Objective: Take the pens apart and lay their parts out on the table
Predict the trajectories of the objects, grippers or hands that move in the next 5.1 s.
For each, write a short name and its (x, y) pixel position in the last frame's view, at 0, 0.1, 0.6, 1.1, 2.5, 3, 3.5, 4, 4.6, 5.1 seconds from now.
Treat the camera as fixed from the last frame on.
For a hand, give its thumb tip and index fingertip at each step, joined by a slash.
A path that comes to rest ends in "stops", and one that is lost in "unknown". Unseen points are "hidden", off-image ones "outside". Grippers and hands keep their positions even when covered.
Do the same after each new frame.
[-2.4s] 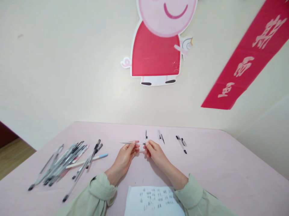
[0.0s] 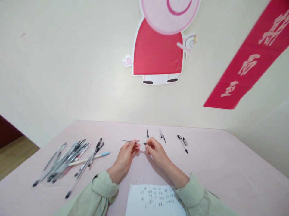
clear pen barrel: (134, 142) (133, 142) (132, 141) (128, 140) (136, 148) (136, 149) (135, 145) (132, 133) (131, 134) (132, 136)
thin black ink refill: (128, 141) (127, 141) (127, 140) (125, 138) (139, 147) (138, 144) (139, 142) (134, 130) stops
small black end plug: (145, 143) (145, 143) (145, 143) (144, 144) (143, 150) (137, 151) hidden hidden (130, 134) (132, 133)
left hand: (136, 140)/(138, 142) (136, 140)/(137, 142) (135, 139)/(136, 142) (134, 139)/(136, 143) (138, 152)/(138, 143) (138, 153)/(138, 148) (133, 146)/(135, 146) (133, 134)/(132, 133) (128, 139)/(129, 136) (132, 137)/(132, 133)
right hand: (146, 146)/(147, 147) (145, 145)/(147, 147) (146, 146)/(146, 148) (144, 146)/(145, 145) (143, 152)/(141, 152) (144, 153)/(136, 150) (143, 152)/(135, 150) (142, 153)/(136, 153) stops

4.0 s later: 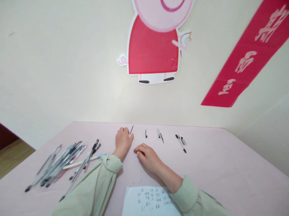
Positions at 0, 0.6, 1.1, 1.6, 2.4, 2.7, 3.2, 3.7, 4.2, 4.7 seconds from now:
clear pen barrel: (76, 178) (76, 178) (76, 178) (76, 178) (77, 169) (107, 150) (143, 150) (145, 156) (140, 158) (130, 140)
left hand: (131, 134)/(129, 133) (125, 140)/(126, 137) (129, 138)/(129, 134) (132, 136)/(130, 133) (76, 172)/(78, 168) (108, 154)/(109, 151) (147, 148)/(145, 156) (148, 146)/(147, 161) (143, 145)/(145, 149) (128, 135)/(130, 138)
right hand: (140, 154)/(133, 154) (139, 153)/(134, 155) (139, 153)/(134, 155) (139, 153)/(134, 156) (139, 154)/(135, 158) (138, 149)/(134, 153) (144, 141)/(138, 147) (148, 139)/(142, 149) (145, 141)/(145, 144) (142, 145)/(139, 153)

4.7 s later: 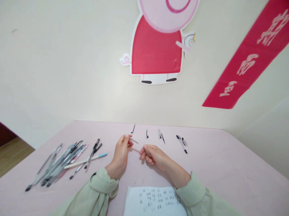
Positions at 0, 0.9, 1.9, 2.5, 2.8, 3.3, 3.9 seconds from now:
left hand: (130, 135)/(131, 137) (139, 141)/(142, 141) stops
right hand: (143, 145)/(141, 153) (145, 142)/(146, 148) (145, 143)/(147, 146) (144, 144)/(146, 144) (144, 143)/(146, 147) (144, 143)/(146, 147) (144, 142)/(144, 149)

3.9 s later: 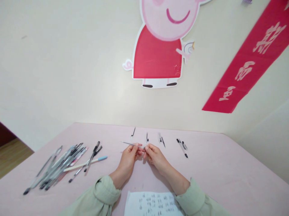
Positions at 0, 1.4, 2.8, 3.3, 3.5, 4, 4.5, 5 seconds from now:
clear pen barrel: (135, 145) (112, 132) (136, 149) (136, 149) (135, 150) (136, 150) (136, 148) (134, 145)
small black end plug: (144, 149) hidden (141, 141) (139, 145) (138, 145) (138, 146) (137, 145) (136, 144)
left hand: (140, 144)/(141, 146) (118, 133)/(121, 140) (138, 153)/(138, 151) (138, 153)/(137, 151) (137, 153)/(137, 150) (138, 153)/(137, 150) (137, 153)/(139, 151) (131, 145)/(134, 139)
right hand: (144, 145)/(145, 153) (153, 151)/(153, 153) (143, 144)/(140, 144) (142, 140)/(139, 141) (140, 139)/(136, 139) (146, 149)/(142, 149) (143, 155)/(136, 151) (144, 156)/(137, 151)

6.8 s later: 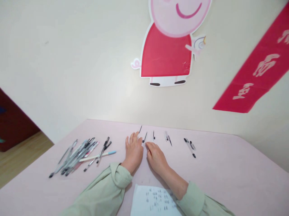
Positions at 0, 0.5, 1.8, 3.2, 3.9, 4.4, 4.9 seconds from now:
pen barrel with black grip: (103, 149) (103, 149) (152, 161) (154, 156) (153, 152) stops
left hand: (138, 147)/(142, 141) (103, 160)/(104, 156) (146, 144)/(151, 147) (146, 145)/(146, 147) (145, 145)/(144, 146) (144, 144)/(144, 146) (141, 142)/(140, 144)
right hand: (150, 152)/(143, 145) (150, 152)/(144, 146) (145, 150)/(145, 157) (148, 149)/(147, 156) (148, 151)/(150, 154) (149, 147)/(149, 155) (151, 150)/(152, 154)

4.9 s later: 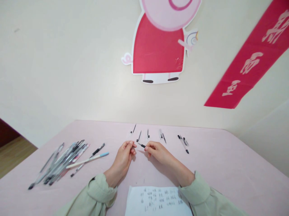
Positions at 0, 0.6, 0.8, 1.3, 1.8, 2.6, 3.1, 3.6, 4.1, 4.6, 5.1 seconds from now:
pen barrel with black grip: (149, 150) (160, 148) (168, 144) (157, 149) (158, 145) (163, 141) (156, 138) (159, 136) stops
thin black ink refill: (138, 143) (138, 143) (147, 136) (139, 140) (143, 138) (156, 135) stops
clear pen cap with black clip: hidden hidden hidden (135, 148) (139, 152) (139, 149) (139, 150) (151, 143) (154, 140) (154, 139) (154, 137)
left hand: (135, 142)/(134, 144) (132, 140)/(131, 143) (132, 141)/(131, 143) (139, 146)/(140, 143) (142, 147)/(144, 148) (143, 147)/(145, 148) (144, 149)/(144, 148) (153, 140)/(155, 143) (158, 141)/(159, 141) (152, 147)/(157, 141) (153, 148)/(157, 143)
right hand: (146, 149)/(147, 153) (158, 150)/(158, 151) (166, 145)/(166, 145) (155, 151)/(155, 152) (152, 145)/(153, 146) (159, 139)/(159, 139) (158, 139)/(155, 137) (153, 145)/(151, 144) (156, 139)/(155, 139) (162, 141)/(159, 140) (159, 143)/(156, 142)

